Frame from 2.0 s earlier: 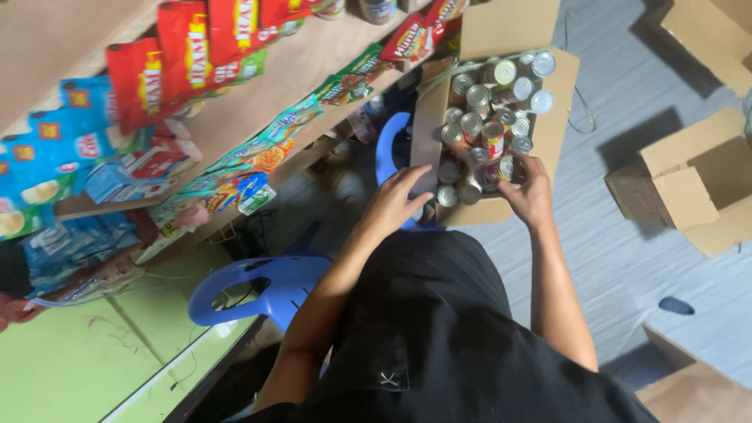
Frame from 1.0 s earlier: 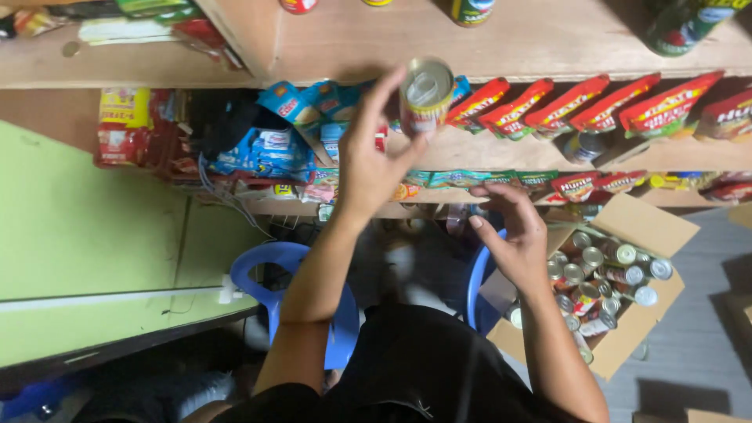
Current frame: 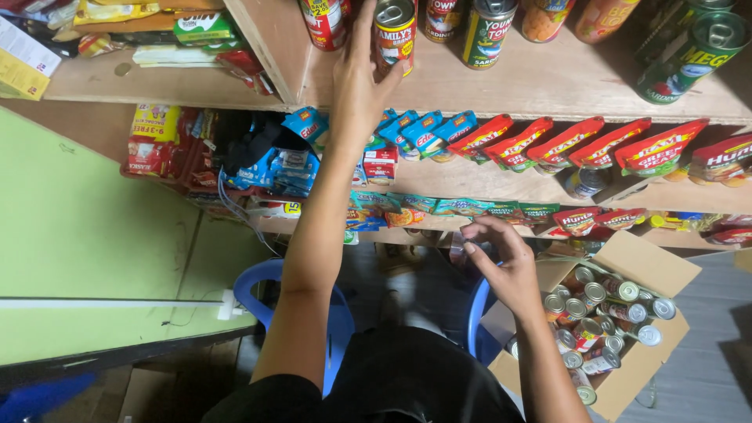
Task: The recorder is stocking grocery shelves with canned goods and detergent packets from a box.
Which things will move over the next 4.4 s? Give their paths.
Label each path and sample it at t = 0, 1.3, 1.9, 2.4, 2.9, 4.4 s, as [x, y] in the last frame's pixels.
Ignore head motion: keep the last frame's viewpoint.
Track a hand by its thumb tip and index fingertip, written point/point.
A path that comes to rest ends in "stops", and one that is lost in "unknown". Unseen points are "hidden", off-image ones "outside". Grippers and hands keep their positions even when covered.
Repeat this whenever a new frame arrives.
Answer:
red and yellow Family's sardine can: [395, 35] [365, 44] stops
orange Holiday can: hidden hidden hidden [547, 300] [533, 234] [586, 9]
green Mega sardine can: [690, 58] [690, 58] [690, 58] [690, 58] [690, 58] [650, 25]
left hand: [403, 64]/outside [520, 278]/[525, 245] [538, 298]/[545, 271] [505, 286]/[506, 261] [510, 254]/[508, 211] [584, 42]/outside
right hand: [469, 246]/[477, 219] [524, 287]/[532, 269] [547, 311]/[564, 294] [540, 305]/[553, 286] [535, 247]/[558, 221] [603, 64]/[673, 4]

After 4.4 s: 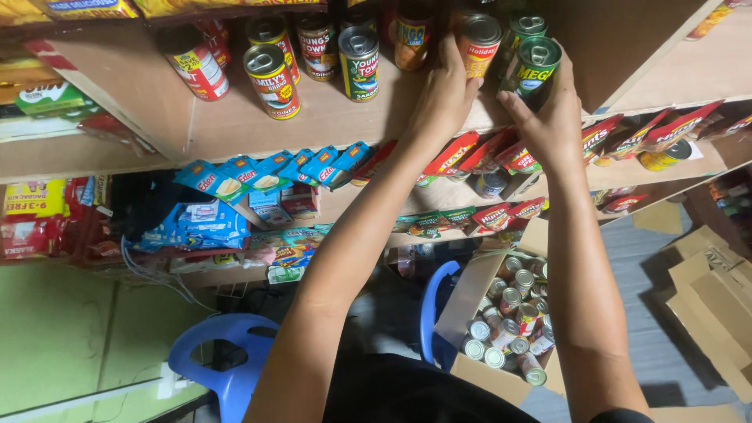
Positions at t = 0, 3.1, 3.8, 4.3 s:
orange Holiday can: [476, 47] [470, 61] stops
green Mega sardine can: [531, 68] hidden [519, 68] [505, 75]
left hand: [481, 77]/[454, 35] [473, 97]/[446, 54] [476, 85]/[451, 53] [474, 92]/[448, 62]

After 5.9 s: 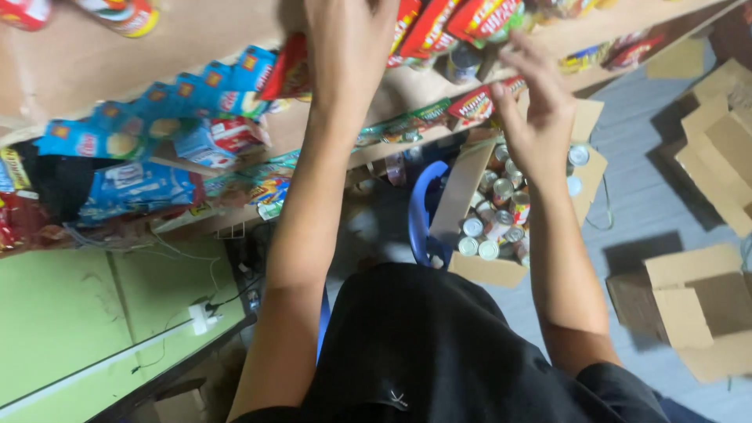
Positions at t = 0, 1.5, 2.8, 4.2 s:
red and yellow labelled can: hidden [447, 212] [425, 171] outside
right hand: [499, 83]/[503, 53] [464, 206]/[460, 183] [424, 201]/[435, 147] outside

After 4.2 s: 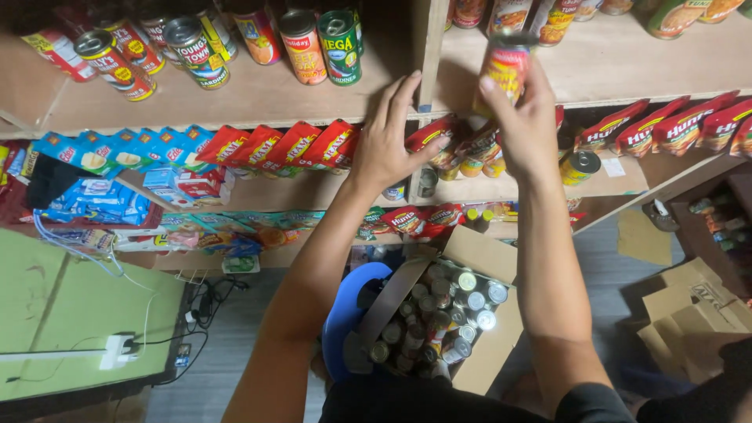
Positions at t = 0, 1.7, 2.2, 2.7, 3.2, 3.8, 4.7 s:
orange can with blue and yellow lettering: hidden hidden hidden [440, 272] [449, 271] [413, 290] [276, 58]
left hand: [443, 136]/[412, 70] [440, 154]/[427, 139] [398, 307]/[397, 290] [410, 318]/[410, 307] [410, 310]/[407, 300] [419, 317]/[397, 268] [291, 72]/[252, 39]
right hand: [485, 81]/[494, 56] [478, 137]/[483, 138] [442, 302]/[449, 279] [436, 287]/[444, 261] [442, 278]/[459, 261] [416, 296]/[421, 265] [325, 121]/[327, 114]

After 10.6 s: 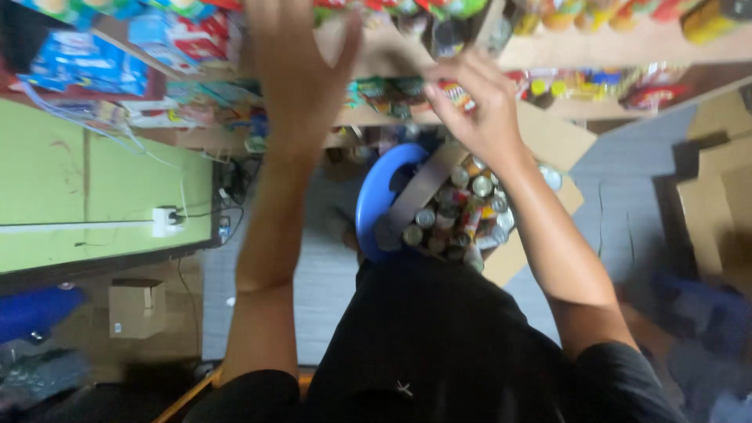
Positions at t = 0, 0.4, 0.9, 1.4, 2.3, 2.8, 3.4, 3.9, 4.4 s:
left hand: [349, 18]/outside [430, 238]/[424, 210] [428, 244]/[422, 220] [437, 250]/[438, 221] [433, 232]/[431, 208] [416, 235]/[416, 212] [415, 254]/[414, 237] [427, 255]/[434, 230] [417, 246]/[428, 231]
right hand: [428, 81]/[431, 70] [488, 223]/[488, 214] [469, 233]/[469, 223] [442, 262]/[442, 226] unknown

